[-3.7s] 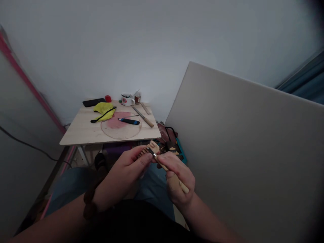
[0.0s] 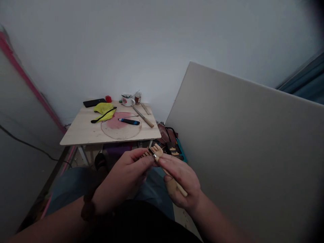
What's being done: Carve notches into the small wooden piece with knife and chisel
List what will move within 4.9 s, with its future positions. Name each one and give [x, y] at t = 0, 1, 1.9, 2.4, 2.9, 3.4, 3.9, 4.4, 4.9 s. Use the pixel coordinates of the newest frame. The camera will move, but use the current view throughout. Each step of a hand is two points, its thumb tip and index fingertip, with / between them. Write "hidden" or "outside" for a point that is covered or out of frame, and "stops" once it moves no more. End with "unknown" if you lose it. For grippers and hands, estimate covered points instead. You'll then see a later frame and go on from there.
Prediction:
small notched wooden comb: [152, 153] [147, 145] [148, 148] [152, 153] [148, 147] [147, 147] [147, 147] [147, 146] [148, 139]
left hand: [159, 156]/[156, 164] [149, 147]/[145, 163] [152, 150]/[151, 162] [158, 155]/[156, 165] [152, 149]/[149, 162] [152, 148]/[151, 161] [152, 150]/[149, 165] [153, 148]/[150, 163] [153, 142]/[146, 163]
right hand: [167, 179]/[159, 162] [164, 177]/[157, 159] [165, 178]/[157, 160] [164, 178]/[157, 160] [168, 180]/[161, 161] [168, 178]/[159, 159] [167, 180]/[160, 161] [164, 178]/[159, 159] [160, 165]/[153, 151]

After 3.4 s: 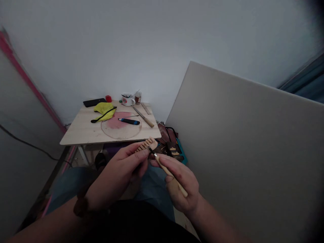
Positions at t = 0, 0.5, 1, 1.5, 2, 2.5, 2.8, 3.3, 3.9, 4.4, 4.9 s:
small notched wooden comb: [146, 146] [146, 146] [147, 145] [147, 139] [146, 138] [147, 141] [149, 145] [148, 141] [148, 142] [151, 144] [149, 142]
wooden-handled carving chisel: [168, 172] [168, 175] [168, 175] [169, 170] [167, 169] [167, 170] [170, 170] [173, 168] [171, 170] [176, 168] [175, 168]
left hand: [152, 148]/[151, 161] [152, 149]/[148, 165] [152, 148]/[149, 163] [152, 142]/[145, 163] [150, 141]/[144, 161] [152, 144]/[146, 160] [156, 147]/[153, 161] [155, 142]/[148, 161] [154, 143]/[153, 156] [158, 146]/[156, 161] [154, 146]/[152, 155]
right hand: [167, 177]/[158, 159] [166, 180]/[159, 160] [164, 178]/[159, 159] [159, 165]/[152, 151] [158, 162]/[152, 143] [157, 164]/[152, 146] [161, 166]/[154, 147] [163, 166]/[155, 149] [161, 166]/[153, 149] [164, 166]/[157, 147] [172, 173]/[155, 155]

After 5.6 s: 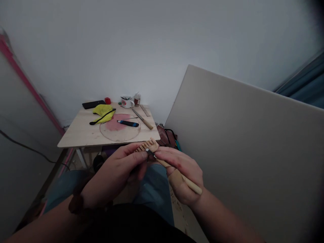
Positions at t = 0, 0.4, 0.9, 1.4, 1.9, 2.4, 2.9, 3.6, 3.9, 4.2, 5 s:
left hand: [151, 150]/[154, 157] [150, 151]/[149, 163] [152, 152]/[148, 164] [155, 152]/[154, 162] [155, 150]/[153, 165] [153, 148]/[153, 161] [151, 148]/[153, 154] [155, 149]/[156, 155] [152, 149]/[156, 150] [155, 150]/[154, 158] [154, 149]/[157, 153]

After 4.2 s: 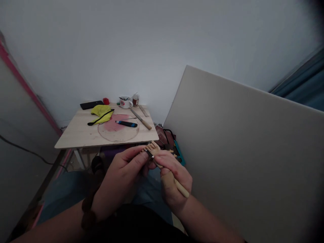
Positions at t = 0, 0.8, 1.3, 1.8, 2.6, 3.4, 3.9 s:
small notched wooden comb: [150, 148] [150, 150] [151, 150] [151, 149] [149, 146] [147, 146] [145, 144]
left hand: [153, 150]/[153, 159] [152, 150]/[156, 153] [153, 151]/[157, 155] [151, 149]/[154, 153] [152, 146]/[151, 156] [148, 149]/[147, 164] [147, 147]/[142, 165]

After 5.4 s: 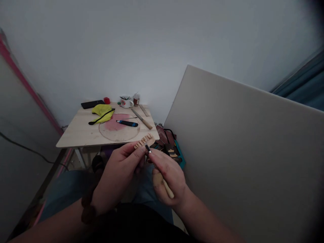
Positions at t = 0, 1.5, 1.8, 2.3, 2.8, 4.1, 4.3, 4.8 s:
small notched wooden comb: [144, 143] [145, 144] [145, 144] [148, 147] [148, 148] [148, 147] [151, 152] [148, 147]
wooden-handled carving chisel: [159, 172] [163, 172] [162, 173] [162, 173] [162, 174] [163, 174] [163, 170] [166, 175]
left hand: [150, 146]/[144, 160] [150, 146]/[148, 156] [150, 146]/[146, 157] [155, 152]/[151, 159] [156, 156]/[151, 161] [154, 150]/[149, 158] [159, 155]/[155, 158] [150, 150]/[144, 162]
right hand: [156, 176]/[148, 155] [159, 176]/[149, 157] [158, 178]/[148, 157] [158, 180]/[150, 159] [158, 179]/[148, 159] [160, 177]/[151, 159] [160, 176]/[151, 156] [162, 181]/[154, 161]

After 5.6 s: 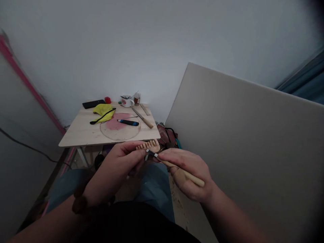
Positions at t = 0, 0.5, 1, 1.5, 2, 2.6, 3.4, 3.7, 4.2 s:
small notched wooden comb: [148, 146] [149, 147] [149, 148] [148, 150] [148, 147] [150, 144] [150, 142] [149, 143] [144, 140]
wooden-handled carving chisel: [175, 167] [178, 164] [179, 162] [178, 158] [175, 163] [171, 166] [172, 164] [170, 163] [172, 165]
left hand: [148, 150]/[147, 160] [148, 151]/[151, 157] [150, 152]/[152, 159] [151, 152]/[154, 155] [150, 150]/[154, 153] [149, 150]/[148, 160] [147, 140]/[142, 165] [145, 142]/[141, 164] [141, 135]/[137, 159]
right hand: [172, 170]/[157, 158] [176, 169]/[159, 158] [177, 167]/[160, 157] [173, 162]/[159, 156] [171, 163]/[159, 156] [168, 167]/[159, 154] stops

